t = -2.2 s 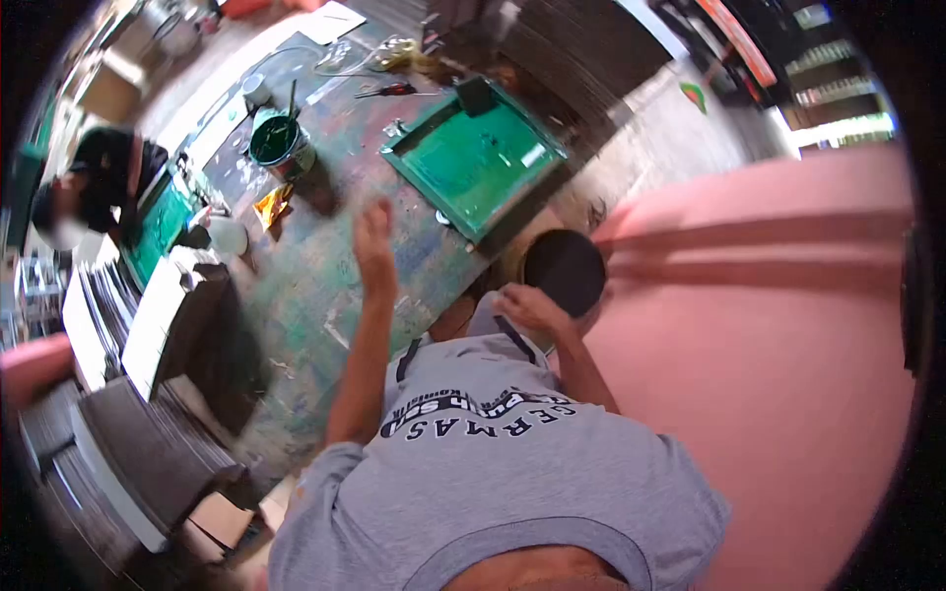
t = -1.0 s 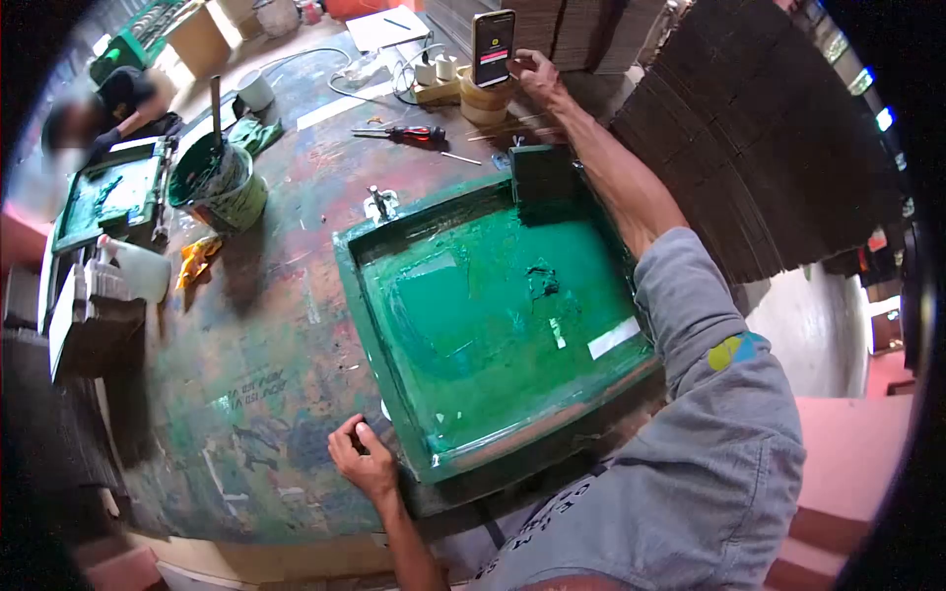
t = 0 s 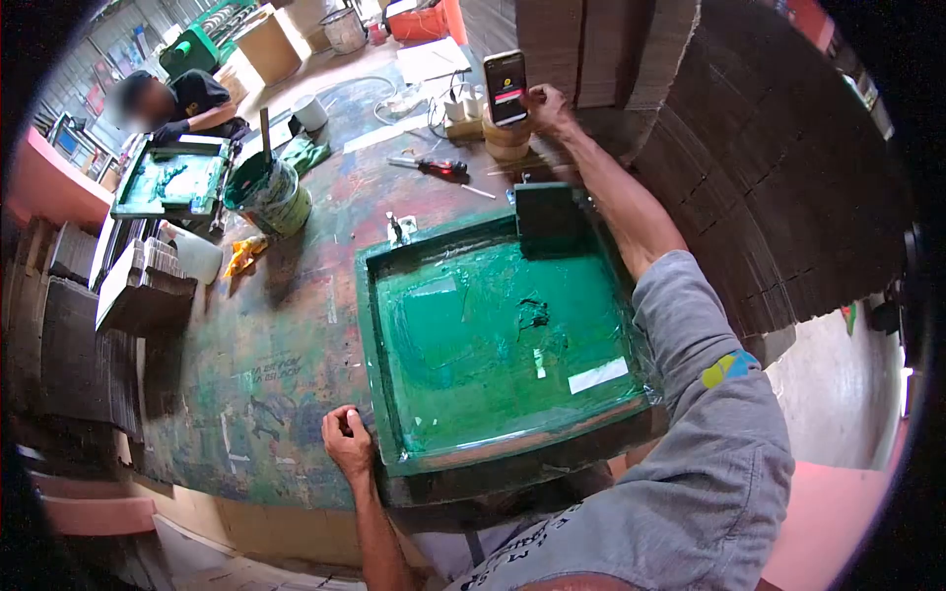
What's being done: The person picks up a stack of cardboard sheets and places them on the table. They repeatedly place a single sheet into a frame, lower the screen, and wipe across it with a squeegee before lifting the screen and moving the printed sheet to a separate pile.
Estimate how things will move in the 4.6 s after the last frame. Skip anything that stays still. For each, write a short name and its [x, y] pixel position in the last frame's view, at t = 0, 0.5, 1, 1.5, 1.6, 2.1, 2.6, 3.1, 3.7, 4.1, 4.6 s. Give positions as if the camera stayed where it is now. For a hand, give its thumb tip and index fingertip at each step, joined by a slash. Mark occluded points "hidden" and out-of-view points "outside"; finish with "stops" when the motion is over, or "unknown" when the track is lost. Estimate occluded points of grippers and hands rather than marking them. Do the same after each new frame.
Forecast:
stack of cardboard sheets: hidden [826, 82] [826, 82] [826, 82] [826, 82] [826, 79] [819, 61] [882, 189] [446, 458] [442, 468] [453, 464]
left hand: [351, 413]/[351, 412] [348, 416]/[349, 415] [342, 416]/[344, 410] [341, 421]/[344, 415] [341, 420]/[344, 415] [341, 417]/[344, 412] [335, 418]/[342, 414] [240, 483]/[248, 436] [315, 478]/[285, 474] [275, 510]/[286, 471] [295, 503]/[306, 481]
right hand: [513, 97]/[528, 92] [869, 175]/[852, 128] unknown

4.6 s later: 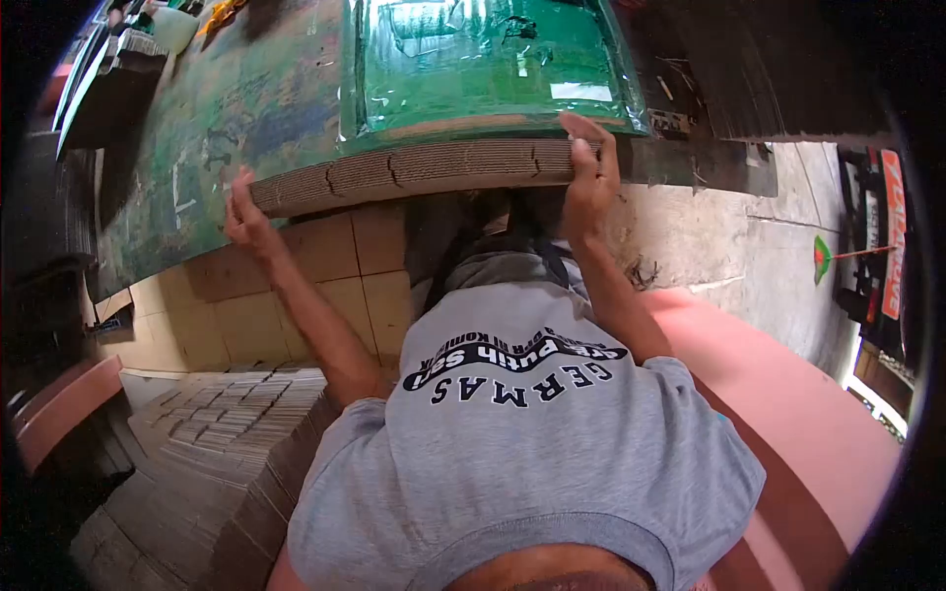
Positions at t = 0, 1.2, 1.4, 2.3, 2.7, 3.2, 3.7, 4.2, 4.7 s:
green screen printing frame: [488, 56] [488, 56] [488, 56] [488, 56] [499, 9] outside outside outside outside
stack of cardboard sheets: [414, 168] [427, 172] [440, 173] [560, 202] [569, 203] [516, 2] [513, 24] [508, 28] [504, 27]
left hand: [231, 186]/[249, 168] [252, 186]/[267, 164] [251, 185]/[268, 162] [350, 139]/[355, 144] [285, 78]/[303, 79] outside outside outside outside
right hand: [586, 138]/[570, 121] [512, 167]/[526, 116] [448, 193]/[447, 139] [577, 229]/[595, 181] [615, 240]/[623, 192] [559, 31]/outside [550, 42]/[530, 18] [535, 50]/[523, 24] [518, 63]/[521, 27]

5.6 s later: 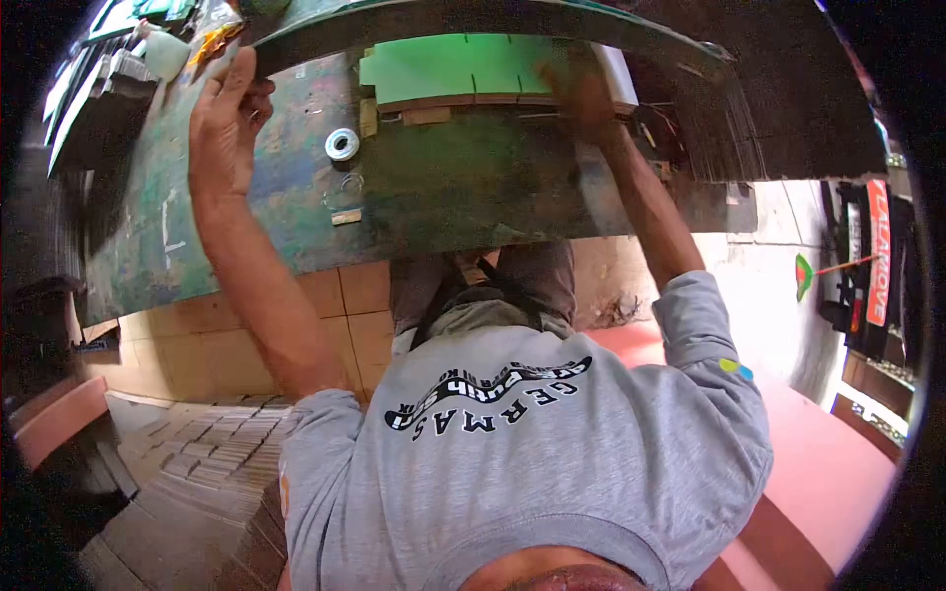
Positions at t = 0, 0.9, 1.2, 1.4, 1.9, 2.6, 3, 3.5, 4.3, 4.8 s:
green screen printing frame: [473, 10] [503, 15] [491, 7] outside outside [522, 5] [495, 4] [435, 9] [457, 3] [511, 6]
left hand: [241, 56]/[254, 62] [241, 60]/[249, 60] [243, 46]/[252, 47] [229, 33]/[240, 36] [203, 21]/[221, 22] [231, 41]/[240, 45] [242, 50]/[250, 63] [228, 49]/[249, 58] [233, 46]/[249, 51] [239, 78]/[257, 70]
right hand: [535, 73]/[550, 49] [628, 86]/[631, 97] [630, 94]/[632, 100] [632, 103]/[634, 103] [638, 101]/[636, 109] [625, 98]/[638, 86] [518, 100]/[517, 76] [633, 68]/[634, 92] [599, 65]/[616, 53] [646, 75]/[644, 86]

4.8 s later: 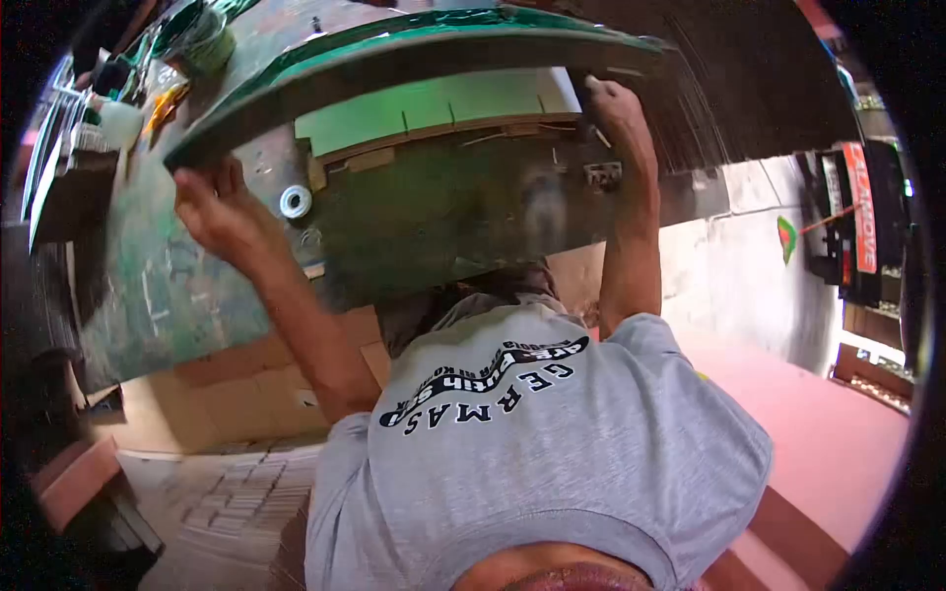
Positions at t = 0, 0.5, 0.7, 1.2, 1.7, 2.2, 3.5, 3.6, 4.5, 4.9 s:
green screen printing frame: [421, 44] [431, 89] [430, 90] [412, 54] [408, 45] [410, 46] [421, 124] [415, 121] stops
dark squeegee: hidden [466, 16] [466, 16] [466, 16] [466, 16] [466, 16] [466, 16] [464, 18] [493, 98] [477, 50]
left hand: [174, 179]/[192, 162] [217, 236]/[229, 195] [233, 246]/[245, 200] [228, 145]/[246, 136] [222, 132]/[239, 121] [223, 132]/[238, 121] [248, 171]/[241, 190] [278, 165]/[264, 201] [282, 172]/[272, 209] [281, 172]/[269, 207]
right hand: [588, 77]/[588, 87] [587, 86]/[593, 82] [587, 88]/[594, 82] [476, 119]/[472, 92] [469, 126]/[457, 105] [469, 124]/[463, 106] outside [453, 5]/outside [517, 86]/[503, 62] [488, 42]/[477, 26]

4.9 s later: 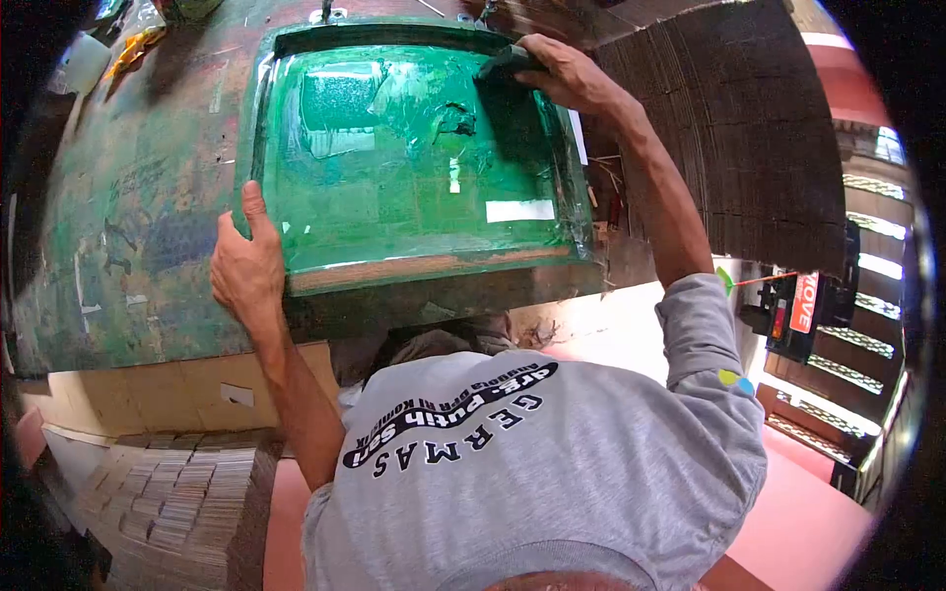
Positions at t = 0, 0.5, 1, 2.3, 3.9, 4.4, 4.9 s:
green screen printing frame: [417, 152] [398, 155] [384, 153] [396, 61] hidden outside outside
dark squeegee: [506, 80] [438, 64] [338, 157] [673, 58] hidden hidden hidden
white cardboard sheet with green logos: hidden hidden hidden [446, 182] hidden [89, 293] [138, 271]
left hand: [255, 184]/[228, 216] [251, 189]/[234, 223] [245, 194]/[236, 228] [104, 140]/[169, 105] unknown
right hand: [522, 77]/[516, 54] [450, 63]/[440, 39] [356, 147]/[348, 115] outside unknown

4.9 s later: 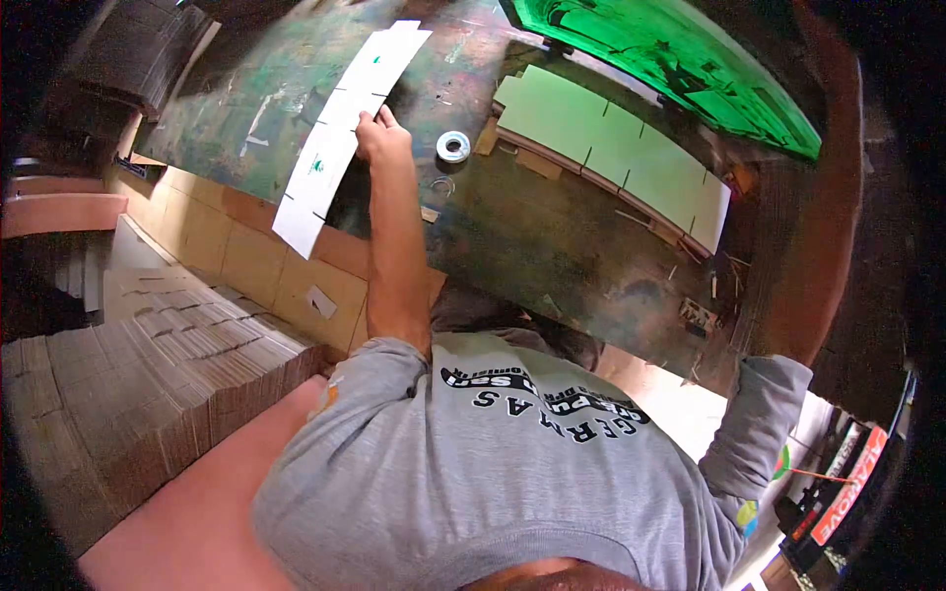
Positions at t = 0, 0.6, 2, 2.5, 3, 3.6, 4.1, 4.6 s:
green screen printing frame: [673, 62] [675, 56] [661, 47] [661, 44] [656, 49] [662, 52] [642, 103] [619, 153]
dark squeegee: hidden hidden [765, 5] outside [756, 0] hidden hidden [723, 160]
white cardboard sheet with green logos: [340, 126] [342, 107] [385, 70] [165, 165] [292, 99] [370, 114] [385, 111] [385, 111]
left hand: [357, 113]/[355, 108] [346, 113]/[348, 105] [386, 46]/[407, 33] [181, 180]/[181, 195] [304, 56]/[321, 38] [386, 100]/[406, 97] unknown

